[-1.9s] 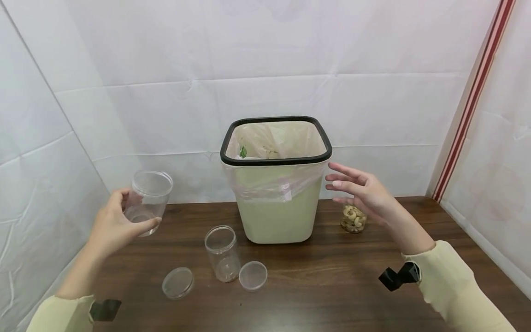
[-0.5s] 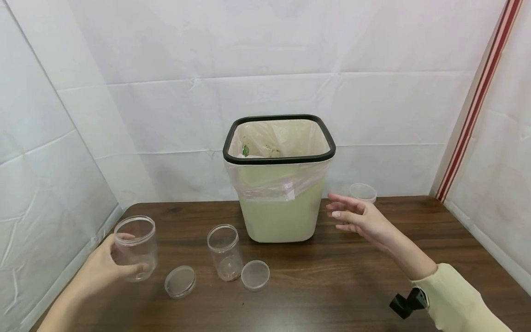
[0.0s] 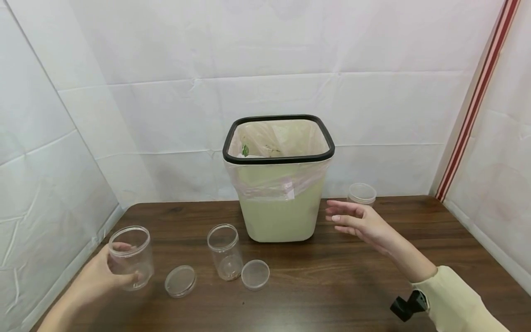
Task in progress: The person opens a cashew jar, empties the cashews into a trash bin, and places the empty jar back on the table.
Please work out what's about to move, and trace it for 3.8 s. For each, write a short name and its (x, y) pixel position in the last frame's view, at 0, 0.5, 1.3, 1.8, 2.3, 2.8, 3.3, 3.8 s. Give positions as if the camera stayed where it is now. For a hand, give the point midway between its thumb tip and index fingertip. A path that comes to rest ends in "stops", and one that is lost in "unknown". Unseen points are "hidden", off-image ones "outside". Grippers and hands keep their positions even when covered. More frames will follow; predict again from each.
large empty clear plastic jar: (132, 258) (131, 265) (135, 271) (135, 272) (137, 269) stops
left hand: (139, 256) (139, 262) (140, 267) (141, 269) (144, 266) (138, 264) (124, 247) (128, 231)
right hand: (322, 208) (323, 213) (324, 215) (326, 216) (328, 217) (333, 215) (342, 209) (354, 203)

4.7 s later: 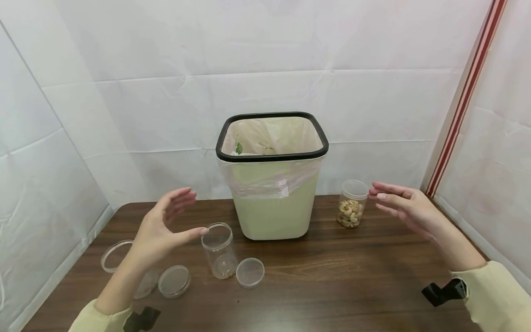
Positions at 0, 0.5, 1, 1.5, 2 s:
left hand: (196, 209) (235, 204) (276, 206) (310, 205) (333, 201)
right hand: (366, 190) (374, 185) (377, 182) (374, 179) (367, 179)

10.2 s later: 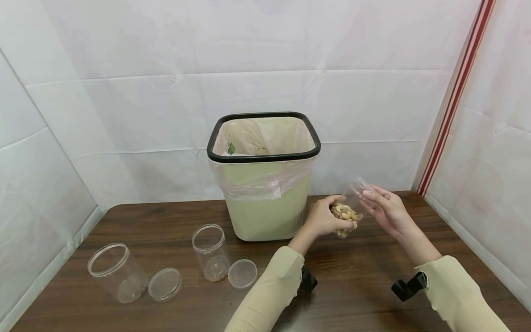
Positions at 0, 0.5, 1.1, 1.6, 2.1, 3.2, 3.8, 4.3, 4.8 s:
clear cashew jar lid: (365, 188) (376, 186) (384, 192) (386, 198) (383, 204) (376, 214) (374, 223) stops
right hand: (354, 187) (361, 186) (372, 191) (373, 197) (370, 203) (362, 215) (363, 216) (363, 203) (358, 190)

